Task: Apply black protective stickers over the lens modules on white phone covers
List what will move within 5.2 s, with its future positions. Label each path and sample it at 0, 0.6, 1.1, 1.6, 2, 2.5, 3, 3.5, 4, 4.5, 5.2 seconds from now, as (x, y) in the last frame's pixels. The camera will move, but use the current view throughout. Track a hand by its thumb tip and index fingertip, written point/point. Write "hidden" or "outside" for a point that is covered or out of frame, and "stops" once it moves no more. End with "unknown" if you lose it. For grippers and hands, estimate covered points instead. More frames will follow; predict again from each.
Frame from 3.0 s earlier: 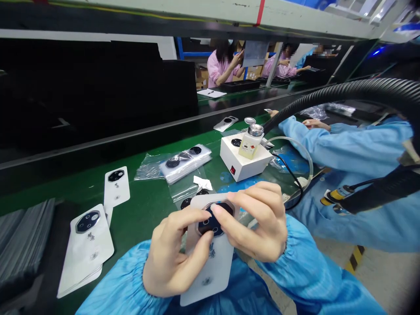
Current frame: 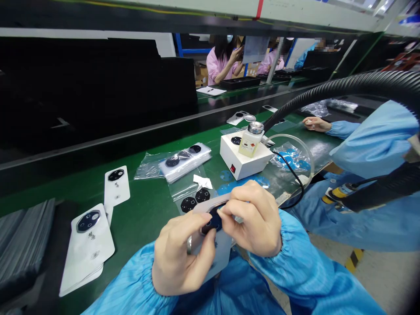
white phone back cover: (215, 241) (216, 232) (217, 233) (213, 251) (214, 246) (214, 238) (215, 240) (309, 265) (346, 262) (172, 212) (134, 199)
blue protective film: (213, 220) (215, 216) (217, 218) (211, 221) (214, 213) (215, 217) (246, 195) (239, 192) (239, 192) hidden hidden
white cleaning cloth: (203, 181) (203, 181) (203, 181) (203, 181) (203, 181) (203, 181) (203, 181) (203, 181) (203, 181) (203, 181) (186, 184)
left hand: (204, 229)/(208, 218) (206, 229)/(211, 228) (205, 225)/(220, 217) (202, 228)/(202, 206) (214, 230)/(206, 191) (216, 217)/(207, 181) (216, 221)/(199, 179) (320, 238)/(304, 211) (354, 222)/(350, 216) (180, 185)/(156, 155) (140, 179)/(106, 142)
right hand: (221, 208)/(222, 214) (225, 202)/(226, 210) (222, 203)/(223, 211) (220, 209)/(221, 216) (225, 206)/(226, 216) (227, 221)/(227, 231) (256, 190)/(258, 194) (241, 188)/(243, 183) (241, 190)/(243, 185) (209, 188)/(212, 187) (211, 188)/(214, 185)

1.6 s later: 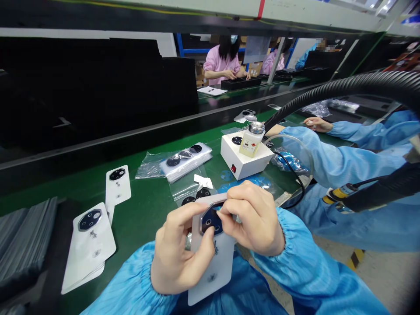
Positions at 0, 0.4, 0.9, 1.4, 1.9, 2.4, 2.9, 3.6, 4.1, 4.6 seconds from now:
white phone back cover: (214, 249) (215, 245) (214, 237) (216, 239) (310, 265) (346, 262) (173, 211) (136, 198) (149, 198) (158, 202)
blue protective film: (212, 220) (215, 212) (216, 217) (247, 195) (239, 192) (240, 192) hidden hidden hidden hidden
white cleaning cloth: (203, 181) (203, 181) (203, 181) (203, 181) (203, 181) (203, 181) (203, 181) (189, 183) (183, 184) (159, 176)
left hand: (203, 227)/(204, 205) (215, 229)/(207, 190) (217, 216)/(208, 180) (217, 220)/(200, 178) (321, 238)/(304, 211) (355, 222)/(350, 216) (181, 185)/(158, 155) (141, 178)/(108, 141) (155, 175)/(132, 146) (166, 183)/(142, 150)
right hand: (221, 208)/(222, 215) (226, 205)/(227, 215) (228, 220)/(228, 230) (256, 189)/(259, 194) (242, 188)/(243, 183) (242, 190)/(244, 185) (210, 188)/(212, 186) (212, 188)/(215, 185) (203, 178)/(206, 173) (198, 167)/(201, 171)

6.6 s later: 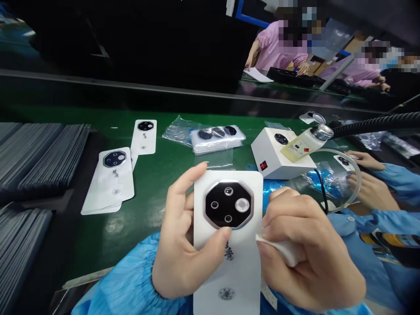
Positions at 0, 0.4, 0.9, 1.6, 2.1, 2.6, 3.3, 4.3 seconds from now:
white phone back cover: (228, 245) (228, 248) (221, 225) (221, 217) (223, 216) (227, 215) (227, 241) (231, 220)
white cleaning cloth: (282, 250) (277, 251) (251, 234) (245, 228) (245, 228) (248, 227) (283, 248) (256, 234)
left hand: (226, 226)/(204, 163) (221, 234)/(217, 180) (221, 226)/(200, 171) (222, 228)/(217, 186) (222, 227)/(222, 186) (227, 225)/(223, 184) (218, 229)/(198, 165) (226, 225)/(218, 198)
right hand: (257, 234)/(262, 238) (257, 234)/(260, 237) (236, 217)/(236, 220) (234, 215)/(232, 219) (234, 215)/(231, 220) (238, 214)/(235, 218) (261, 229)/(261, 239) (239, 219)/(236, 223)

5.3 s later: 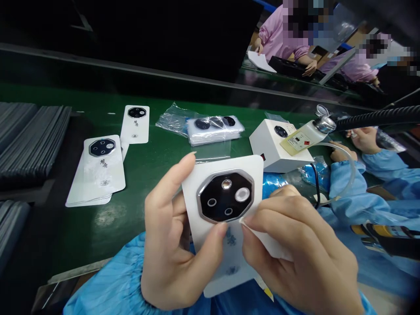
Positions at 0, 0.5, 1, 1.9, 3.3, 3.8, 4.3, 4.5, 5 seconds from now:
white phone back cover: (228, 230) (228, 215) (228, 221) (228, 235) hidden hidden (231, 219) (229, 232) (220, 230)
white cleaning cloth: (270, 243) (256, 231) (253, 228) (274, 247) (255, 230) (248, 226) (268, 235) (279, 244) (264, 239)
left hand: (220, 224)/(191, 150) (219, 223)/(209, 193) unknown
right hand: (248, 221)/(250, 231) (236, 215)/(235, 220) (237, 213)/(234, 218) (251, 222)/(254, 230) (236, 213)/(237, 217) (239, 210)/(232, 214) (252, 214)/(249, 222) (254, 220)/(255, 228) (245, 219)/(243, 226)

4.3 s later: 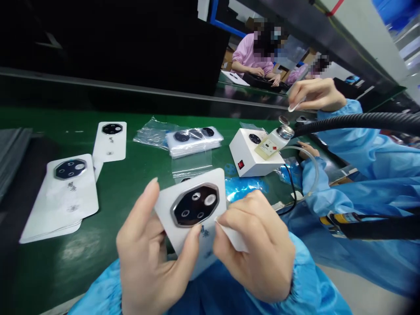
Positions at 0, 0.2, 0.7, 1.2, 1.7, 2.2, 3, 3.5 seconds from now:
white phone back cover: (199, 227) (196, 241) (189, 240) (189, 241) (192, 232) (191, 220) (196, 211) (197, 222)
white cleaning cloth: (234, 238) (241, 244) (228, 242) (225, 239) (224, 233) (214, 226) (214, 225) (220, 229)
left hand: (197, 226)/(154, 172) (191, 223)/(156, 160) (188, 229)/(152, 165) (187, 227)/(153, 167) (192, 226)/(156, 169) (198, 226)/(175, 178) (199, 225)/(186, 181) (201, 230)/(182, 178)
right hand: (222, 220)/(218, 228) (222, 226)/(220, 233) (215, 226)/(210, 233) (211, 223)/(206, 229) (211, 221)/(205, 227) (205, 214)/(199, 223) (207, 212)/(199, 218) (209, 217)/(205, 225)

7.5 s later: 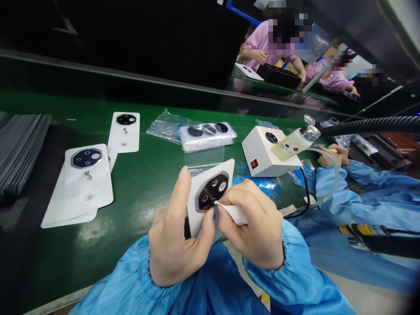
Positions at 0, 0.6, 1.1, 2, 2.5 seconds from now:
white phone back cover: (210, 206) (221, 193) (216, 207) (222, 239) (223, 238)
white cleaning cloth: (234, 214) (235, 210) (243, 213) (264, 248) (265, 247)
left hand: (206, 213)/(169, 171) (209, 211)/(211, 192) (210, 214)/(203, 180) (211, 221)/(184, 161) (216, 225)/(187, 163)
right hand: (220, 203)/(220, 208) (222, 203)/(224, 210) (231, 203)/(232, 210) (243, 233)/(246, 240) (246, 232)/(247, 238)

